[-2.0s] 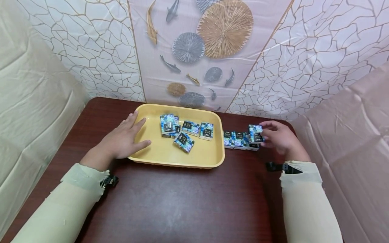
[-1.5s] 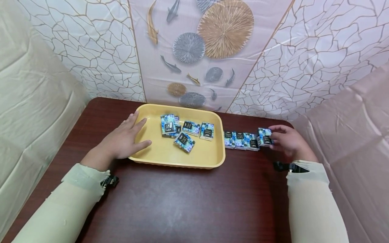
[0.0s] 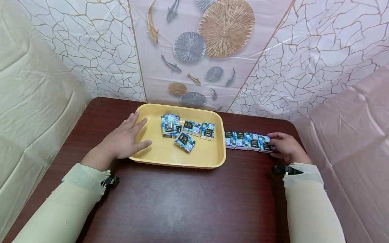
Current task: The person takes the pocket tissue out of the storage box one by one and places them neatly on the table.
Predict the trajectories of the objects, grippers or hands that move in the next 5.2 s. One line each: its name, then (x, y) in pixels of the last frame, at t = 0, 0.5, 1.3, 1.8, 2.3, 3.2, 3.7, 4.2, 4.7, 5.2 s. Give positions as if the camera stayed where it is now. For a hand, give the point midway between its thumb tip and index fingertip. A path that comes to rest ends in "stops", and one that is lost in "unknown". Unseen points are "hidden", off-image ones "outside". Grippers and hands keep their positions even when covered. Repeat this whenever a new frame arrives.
right hand: (271, 138) (270, 137) (253, 128) (229, 131) (210, 131) (192, 131) (189, 135) (189, 142) (188, 146) (192, 138)

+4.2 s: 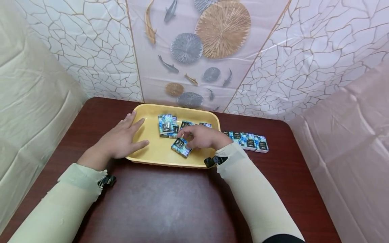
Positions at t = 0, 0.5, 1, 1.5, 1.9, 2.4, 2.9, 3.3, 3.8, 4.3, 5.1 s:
blue floral pocket tissue pack: (182, 147) (182, 148) (187, 142) (209, 129) (230, 126) (254, 130) (267, 133) (271, 135) (273, 139) (273, 143) (272, 144)
right hand: (186, 142) (185, 146) (189, 137) (213, 122) (234, 120) (259, 123) (273, 127) (277, 129) (281, 132) (278, 137) (277, 138)

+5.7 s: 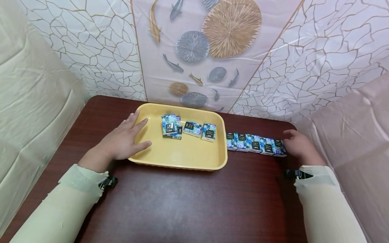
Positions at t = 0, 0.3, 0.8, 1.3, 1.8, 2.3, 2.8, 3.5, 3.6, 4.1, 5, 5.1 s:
blue floral pocket tissue pack: (169, 124) (169, 124) (169, 124) (169, 124) (169, 124) (169, 124) (169, 124) (173, 124) (175, 123) (202, 129) (235, 147) (236, 150)
right hand: (288, 135) (274, 128) (242, 124) (212, 121) (190, 119) (178, 116) (174, 119) (179, 118) (182, 118) (206, 122) (238, 140) (240, 143)

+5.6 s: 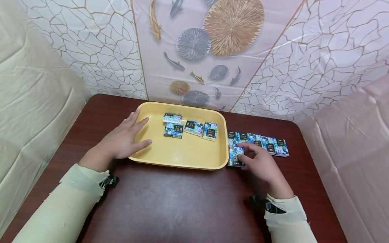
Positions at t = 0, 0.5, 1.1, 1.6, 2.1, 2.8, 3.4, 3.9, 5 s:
right hand: (240, 150) (237, 151) (237, 152) (242, 148) (235, 137) (210, 121) (198, 118) (196, 120) (193, 123)

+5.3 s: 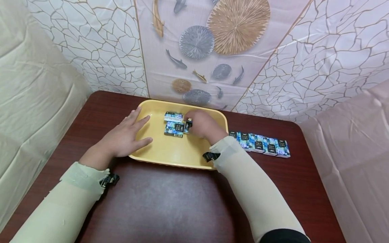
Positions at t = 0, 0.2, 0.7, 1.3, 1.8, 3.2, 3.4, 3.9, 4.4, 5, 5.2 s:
blue floral pocket tissue pack: (191, 126) (192, 127) (198, 128) (215, 130) (235, 136) (252, 159) stops
right hand: (193, 125) (193, 124) (199, 122) (218, 124) (238, 129) (256, 152) stops

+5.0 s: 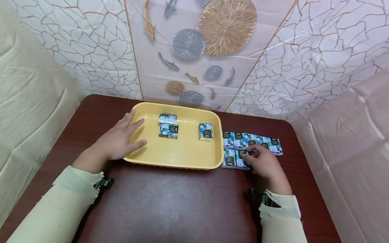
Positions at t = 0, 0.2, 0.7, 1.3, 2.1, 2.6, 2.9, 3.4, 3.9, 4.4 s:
right hand: (248, 153) (249, 152) (247, 149) (235, 149) (220, 138) (213, 125) (211, 121) (206, 120) (208, 126) (208, 130)

